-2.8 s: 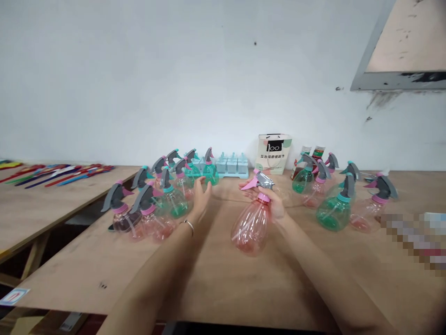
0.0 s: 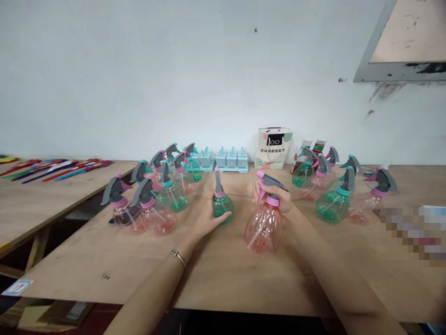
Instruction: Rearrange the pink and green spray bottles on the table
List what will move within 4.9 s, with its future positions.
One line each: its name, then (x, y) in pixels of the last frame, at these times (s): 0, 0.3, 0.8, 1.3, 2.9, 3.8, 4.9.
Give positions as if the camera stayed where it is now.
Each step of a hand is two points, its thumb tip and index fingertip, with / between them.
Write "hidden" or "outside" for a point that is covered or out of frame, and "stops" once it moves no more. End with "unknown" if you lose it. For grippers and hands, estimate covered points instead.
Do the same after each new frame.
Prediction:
pink spray bottle: (266, 221) (276, 193) (282, 173) (285, 167) stops
green spray bottle with pink collar: (222, 203) (222, 204) (222, 203) (224, 203) (255, 211) (255, 220) (255, 211)
pink spray bottle: (155, 216) (155, 216) (155, 216) (155, 216) (155, 215) (216, 208) (216, 208)
left hand: (229, 211)/(219, 188) (229, 211)/(219, 189) (231, 211)/(222, 186) (231, 212)/(223, 191) (146, 191)/(112, 193) (223, 207)/(216, 197) (223, 207)/(217, 197)
right hand: (260, 182)/(258, 190) (270, 171)/(271, 170) (273, 178)/(289, 169) (276, 170)/(294, 163) (255, 191)/(249, 182) (250, 184)/(248, 185) (253, 175)/(254, 179)

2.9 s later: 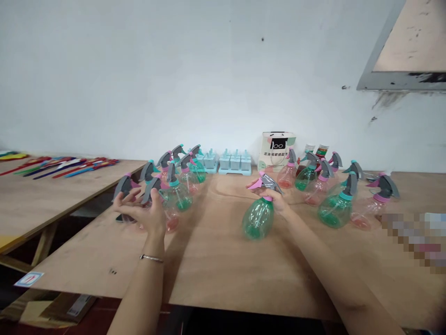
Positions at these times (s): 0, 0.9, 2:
pink spray bottle: (162, 214) (220, 209) (220, 209)
left hand: (154, 191)/(123, 191) (227, 209)/(221, 198) (227, 209)/(221, 198)
right hand: (259, 193)/(253, 185) (255, 186)/(252, 187) (258, 178)/(258, 182)

